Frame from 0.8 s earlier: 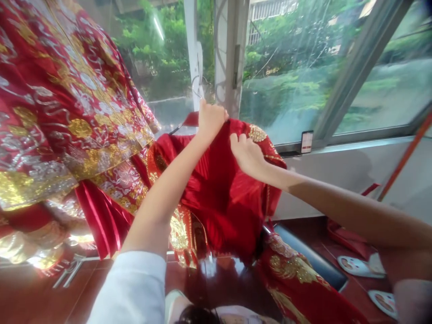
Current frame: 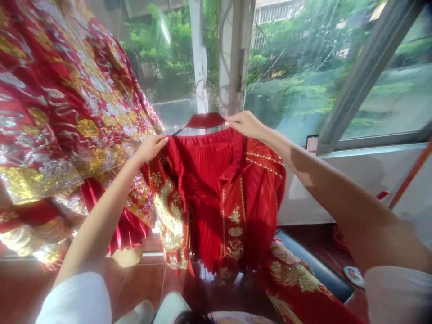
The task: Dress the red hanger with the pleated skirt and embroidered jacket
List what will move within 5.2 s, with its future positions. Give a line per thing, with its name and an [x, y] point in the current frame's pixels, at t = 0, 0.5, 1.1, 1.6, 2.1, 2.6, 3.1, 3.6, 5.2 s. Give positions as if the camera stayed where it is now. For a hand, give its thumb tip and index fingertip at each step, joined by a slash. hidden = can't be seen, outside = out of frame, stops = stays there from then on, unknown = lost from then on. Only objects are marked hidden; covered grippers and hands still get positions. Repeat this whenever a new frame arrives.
red pleated skirt: [216, 200] [209, 196] [215, 194] [219, 190] [218, 191] [217, 190] [217, 190] [218, 190] [214, 193]
red hanger: [206, 121] [206, 121] [206, 121] [206, 121] [206, 121] [206, 121] [195, 123] [194, 123] [206, 120]
left hand: [168, 140]/[161, 147] [164, 128]/[153, 137] [169, 129]/[165, 140] [172, 137]/[170, 145] [172, 145]/[172, 140] [182, 137]/[172, 141] [234, 116]/[226, 122] [233, 119]/[227, 121] [175, 128]/[172, 139]
right hand: [226, 124]/[221, 124] [222, 128]/[218, 128] [239, 134]/[231, 128] [247, 129]/[240, 129] [246, 129]/[249, 138] [252, 141]/[251, 136] unknown

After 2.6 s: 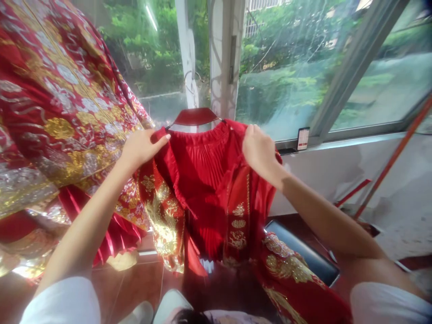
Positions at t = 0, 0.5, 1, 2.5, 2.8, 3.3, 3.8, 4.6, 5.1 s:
red pleated skirt: [211, 193] [212, 192] [213, 192] [208, 195] [208, 190] [213, 184] [213, 181] [211, 178] [211, 177]
red hanger: [196, 117] [186, 120] [184, 120] [198, 117] stops
left hand: [171, 137]/[160, 141] [227, 112]/[218, 119] [226, 115]/[220, 118] [163, 126]/[160, 138] [166, 130]/[160, 145] [169, 129]/[167, 145] [165, 172]/[158, 168] [204, 208]/[206, 213] [205, 230]/[206, 230]

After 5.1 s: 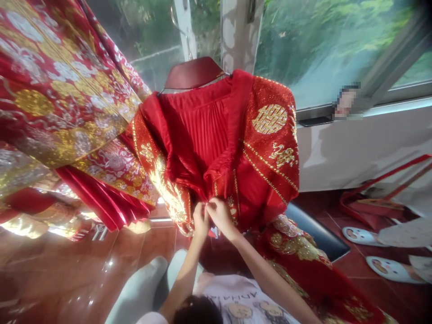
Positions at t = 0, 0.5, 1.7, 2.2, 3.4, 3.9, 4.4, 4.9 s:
red pleated skirt: [215, 155] [217, 160] [217, 161] [217, 162] [216, 162] [216, 162] [216, 161] [202, 163]
left hand: [207, 208]/[208, 208] [204, 207]/[208, 206] [195, 206]/[198, 199] [199, 192]/[207, 193] [202, 184]/[190, 187] [190, 193]/[188, 196] [200, 196]/[204, 198] [137, 151]/[137, 156]
right hand: [208, 205]/[208, 208] [205, 197]/[210, 204] [201, 194]/[204, 202] [206, 180]/[210, 190] [204, 195]/[204, 203] [201, 198]/[203, 208] [207, 192]/[208, 200] [252, 143]/[246, 146]

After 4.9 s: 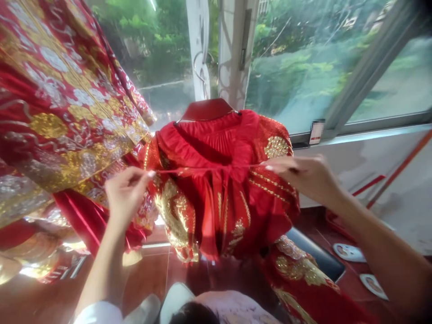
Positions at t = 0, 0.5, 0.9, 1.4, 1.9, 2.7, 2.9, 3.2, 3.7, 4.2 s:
left hand: [155, 173]/[153, 179] [200, 169]/[199, 160] [197, 168]/[200, 166] [179, 158]/[179, 159] [203, 139]/[203, 141] [205, 150]/[206, 149] [192, 154]/[193, 155] [198, 151]/[194, 155] [203, 150]/[194, 155] [198, 148]/[189, 146]
right hand: [266, 169]/[258, 171] [239, 164]/[228, 165] [227, 154]/[223, 164] [248, 144]/[247, 146] [216, 133]/[208, 139] [211, 145]/[207, 149] [227, 145]/[227, 149] [223, 141]/[223, 143] [228, 141]/[228, 136] [234, 135]/[237, 132]

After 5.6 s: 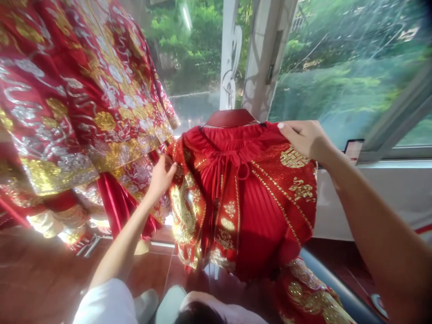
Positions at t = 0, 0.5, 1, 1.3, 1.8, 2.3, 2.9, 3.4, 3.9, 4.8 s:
red pleated skirt: [239, 200] [232, 199] [229, 189] [232, 189] [234, 175] [244, 170] stops
red and gold embroidered jacket: [312, 299] [312, 299] [312, 299] [312, 299] [312, 299] [326, 319] [298, 287] [219, 274] [199, 260] [121, 197]
left hand: [177, 163]/[174, 165] [173, 137]/[177, 133] [192, 120]/[188, 135] [195, 131]/[184, 141] unknown

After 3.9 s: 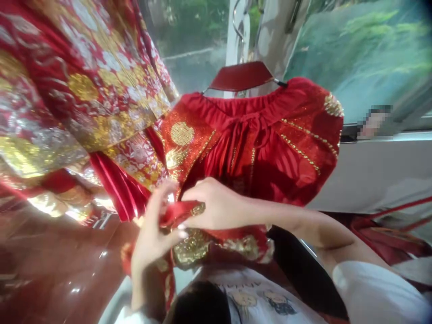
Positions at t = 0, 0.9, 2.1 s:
red and gold embroidered jacket: [200, 239] [92, 180] [186, 142]
right hand: [183, 223]/[192, 215] [173, 108]/[186, 120] [221, 102]/[244, 46]

